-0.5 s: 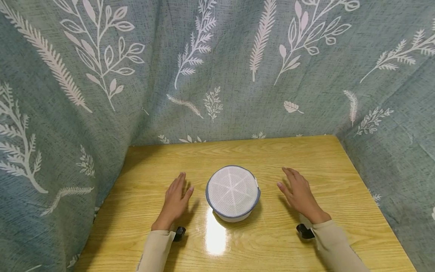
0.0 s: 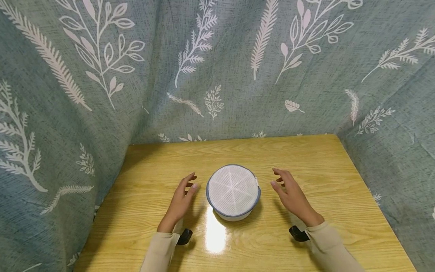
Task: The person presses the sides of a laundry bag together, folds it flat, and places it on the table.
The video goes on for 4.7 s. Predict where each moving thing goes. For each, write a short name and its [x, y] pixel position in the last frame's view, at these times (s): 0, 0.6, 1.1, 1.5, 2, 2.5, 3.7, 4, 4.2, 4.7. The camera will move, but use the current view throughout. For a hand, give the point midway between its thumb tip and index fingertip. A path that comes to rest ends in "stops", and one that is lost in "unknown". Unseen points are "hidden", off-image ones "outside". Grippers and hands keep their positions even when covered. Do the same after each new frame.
left hand: [191, 178] [202, 183] [206, 186] [208, 186] [207, 187] [206, 190] [209, 190] [211, 189] [210, 188] [227, 197]
right hand: [266, 175] [256, 180] [253, 183] [252, 184] [248, 184] [246, 187] [247, 188] [248, 185] [249, 183] [238, 196]

